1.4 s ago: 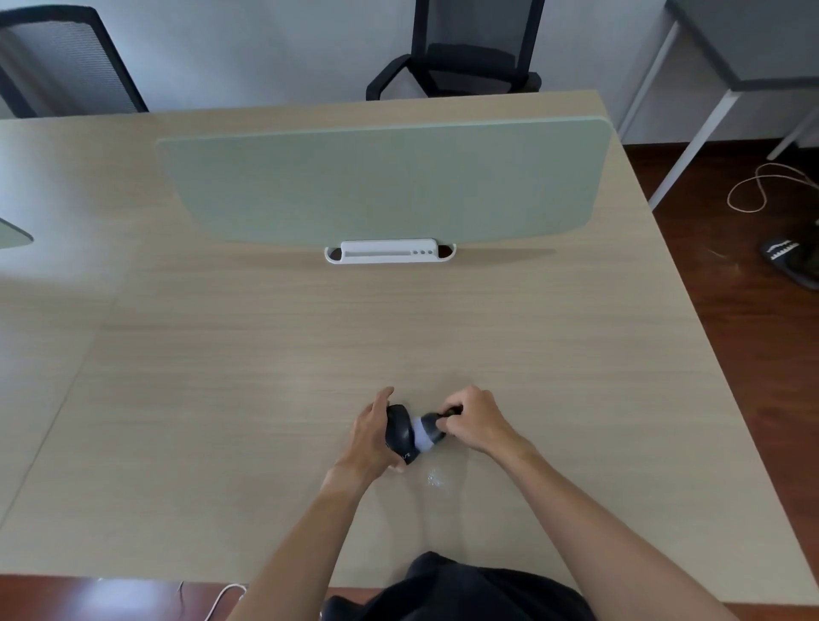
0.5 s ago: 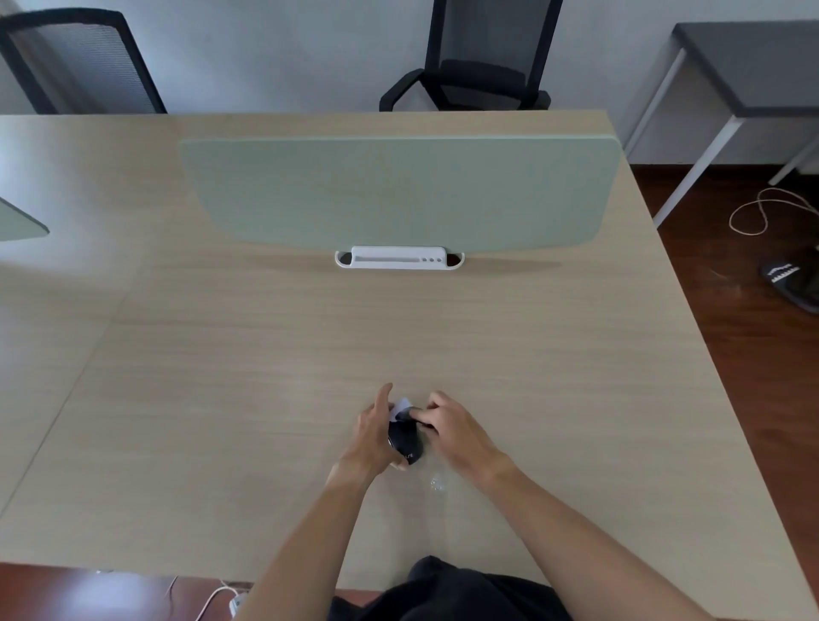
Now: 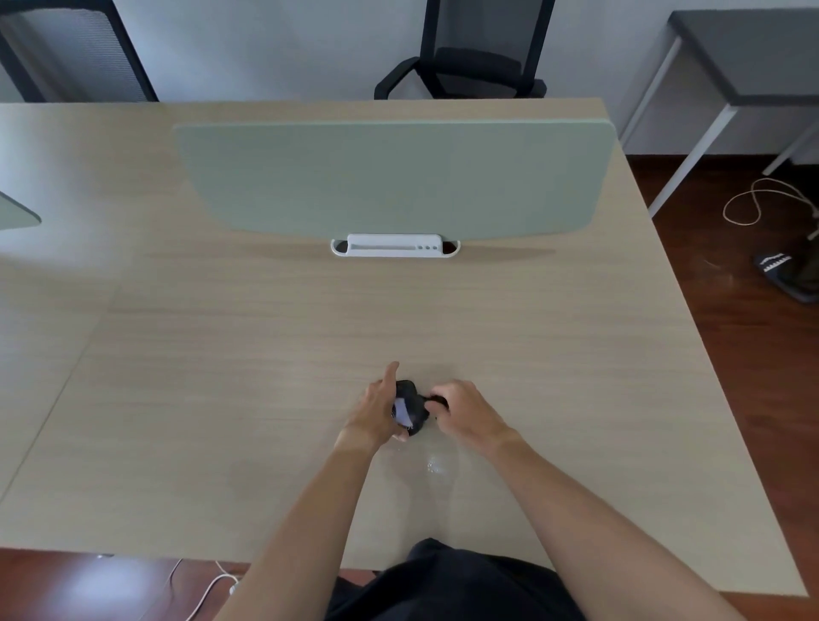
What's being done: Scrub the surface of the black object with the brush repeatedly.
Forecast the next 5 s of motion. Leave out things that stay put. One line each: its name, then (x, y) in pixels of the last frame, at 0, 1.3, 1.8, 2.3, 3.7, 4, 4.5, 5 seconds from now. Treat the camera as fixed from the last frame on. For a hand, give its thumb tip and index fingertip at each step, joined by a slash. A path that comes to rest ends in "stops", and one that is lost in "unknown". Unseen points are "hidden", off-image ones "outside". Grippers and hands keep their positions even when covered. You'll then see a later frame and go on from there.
small black brush with pale bristles: (421, 406) (431, 401) (429, 399) (430, 396) (445, 400) (438, 415) (443, 400) (437, 418)
left hand: (406, 440)/(396, 366) (409, 428)/(413, 385) (399, 432)/(402, 382) (407, 431)/(396, 383) (390, 419)/(410, 378) (392, 420)/(411, 380) (389, 415)/(411, 381) (402, 410)/(423, 390)
right hand: (435, 405)/(443, 416) (436, 392)/(433, 397) (439, 391)/(436, 396) (443, 387)/(438, 392) (456, 408)/(457, 405) (451, 422)/(450, 418) (456, 408)/(458, 407) (440, 419)/(448, 424)

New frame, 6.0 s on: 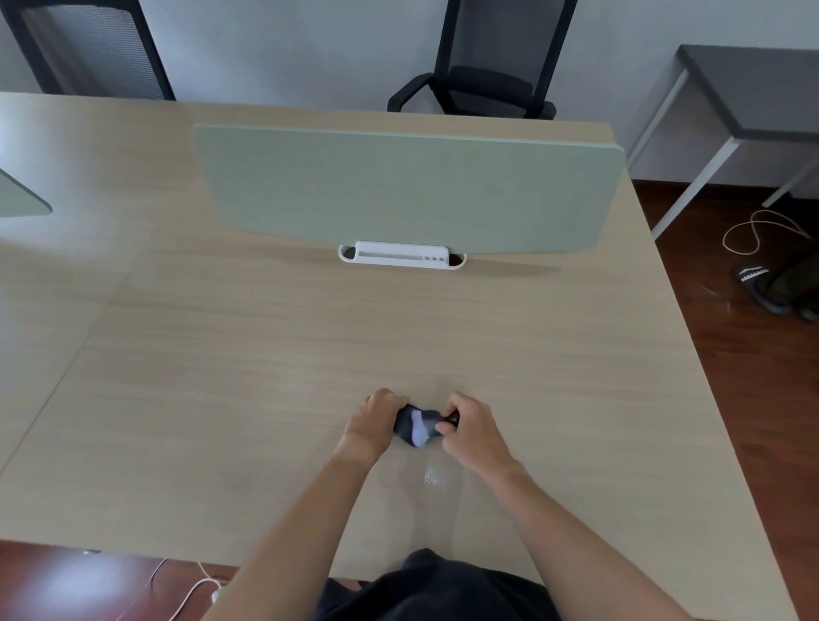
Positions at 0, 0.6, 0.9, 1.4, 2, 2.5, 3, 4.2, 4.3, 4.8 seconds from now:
small black brush with pale bristles: (434, 423) (452, 411) (440, 441) (441, 434) (452, 404) (434, 410) (431, 402) (434, 424) (448, 413) (443, 399)
left hand: (384, 418)/(400, 411) (380, 421)/(398, 415) (379, 417)/(399, 413) (382, 425)/(393, 412) (400, 437)/(388, 413) (402, 443)/(402, 393) (393, 445)/(400, 395) (392, 433)/(399, 389) (393, 433)/(398, 391) (390, 440)/(397, 402)
right hand: (447, 426)/(449, 423) (461, 419)/(468, 424) (450, 446)/(457, 448) (451, 438)/(457, 438) (457, 410)/(466, 416) (439, 410)/(450, 422) (444, 403)/(442, 413) (446, 428)/(442, 429) (460, 418)/(454, 417) (454, 404)/(450, 405)

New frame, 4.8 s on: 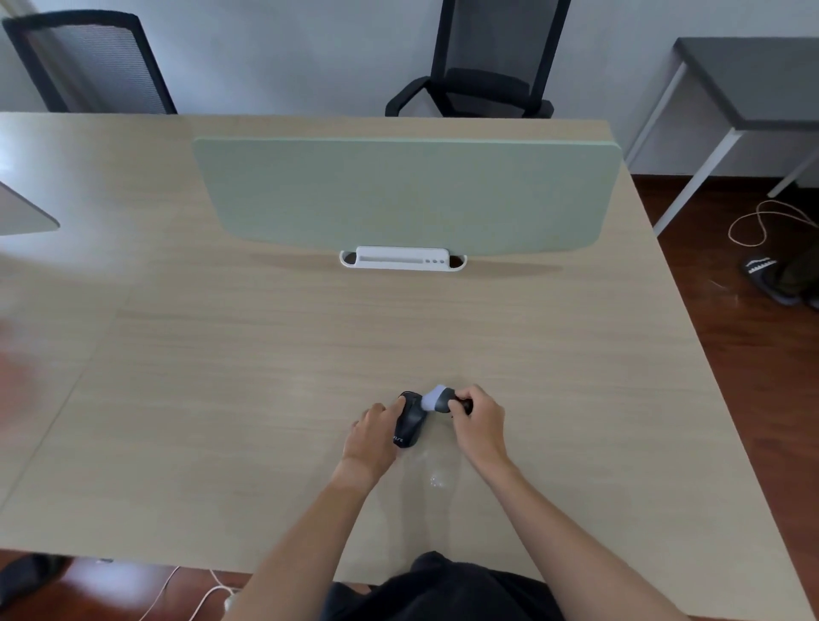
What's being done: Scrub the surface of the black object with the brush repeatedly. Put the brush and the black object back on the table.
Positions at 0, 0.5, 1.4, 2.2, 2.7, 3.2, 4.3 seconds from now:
small black brush with pale bristles: (447, 401) (432, 396) (402, 417) (426, 401) (425, 408) (423, 412) (452, 410)
left hand: (396, 443)/(401, 405) (410, 449)/(382, 390) (415, 446)/(372, 405) (416, 439)/(392, 402) (409, 440)/(412, 397) (395, 425)/(417, 405) (413, 434)/(409, 391)
right hand: (458, 405)/(454, 406) (440, 397)/(444, 404) (406, 415)/(403, 417) (430, 406)/(442, 416) (433, 406)/(442, 419) (433, 415)/(445, 425) (455, 417)/(462, 432)

